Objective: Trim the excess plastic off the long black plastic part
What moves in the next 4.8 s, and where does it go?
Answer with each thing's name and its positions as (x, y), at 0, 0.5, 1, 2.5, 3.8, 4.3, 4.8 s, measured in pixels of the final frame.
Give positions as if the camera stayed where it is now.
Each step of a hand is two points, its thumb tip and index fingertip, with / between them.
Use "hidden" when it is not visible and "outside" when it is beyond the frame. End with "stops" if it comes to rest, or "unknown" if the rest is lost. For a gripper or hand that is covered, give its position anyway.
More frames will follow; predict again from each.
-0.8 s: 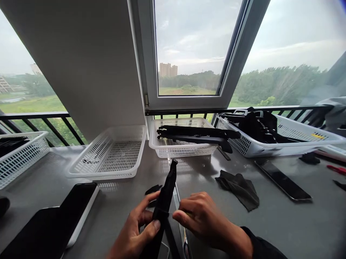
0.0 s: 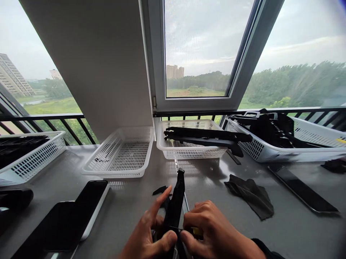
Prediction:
long black plastic part: (174, 214) (171, 216) (172, 220) (174, 218) hidden (160, 204) (153, 213)
yellow-handled trimming knife: (197, 232) hidden hidden (233, 210) (230, 213) (211, 219) (205, 216)
left hand: (175, 231)/(168, 187) (169, 238)/(169, 190) (167, 247)/(170, 196) (167, 249)/(169, 196) unknown
right hand: (180, 232)/(195, 244) (192, 195)/(182, 196) (187, 197)/(199, 217) (189, 194)/(201, 214) (187, 200)/(196, 219) (162, 216)/(172, 226) (156, 207)/(168, 220)

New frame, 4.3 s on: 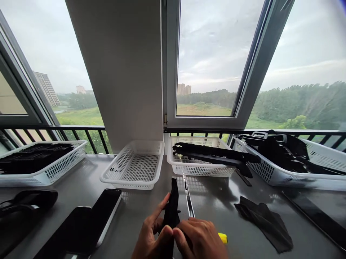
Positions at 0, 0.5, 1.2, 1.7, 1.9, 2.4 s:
long black plastic part: (171, 216) (165, 224) (172, 226) (173, 223) (173, 224) (173, 220)
yellow-handled trimming knife: (222, 238) (216, 234) (219, 237) stops
left hand: (169, 226)/(170, 194) (155, 205)/(162, 190) (169, 221)/(180, 201) (172, 237)/(174, 196) (174, 239)/(180, 212) (173, 235)/(183, 239)
right hand: (173, 229)/(181, 242) (167, 218)/(178, 235) (173, 216)/(183, 236) (176, 223)/(184, 242) (177, 223)/(182, 242) (177, 229)/(184, 245)

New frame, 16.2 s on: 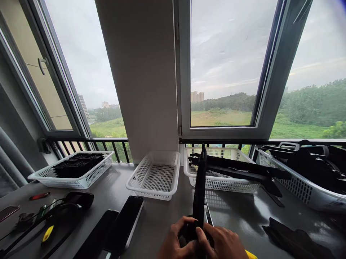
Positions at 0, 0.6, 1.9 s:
left hand: (201, 243)/(199, 225) (197, 243)/(195, 222) (196, 242)/(195, 219)

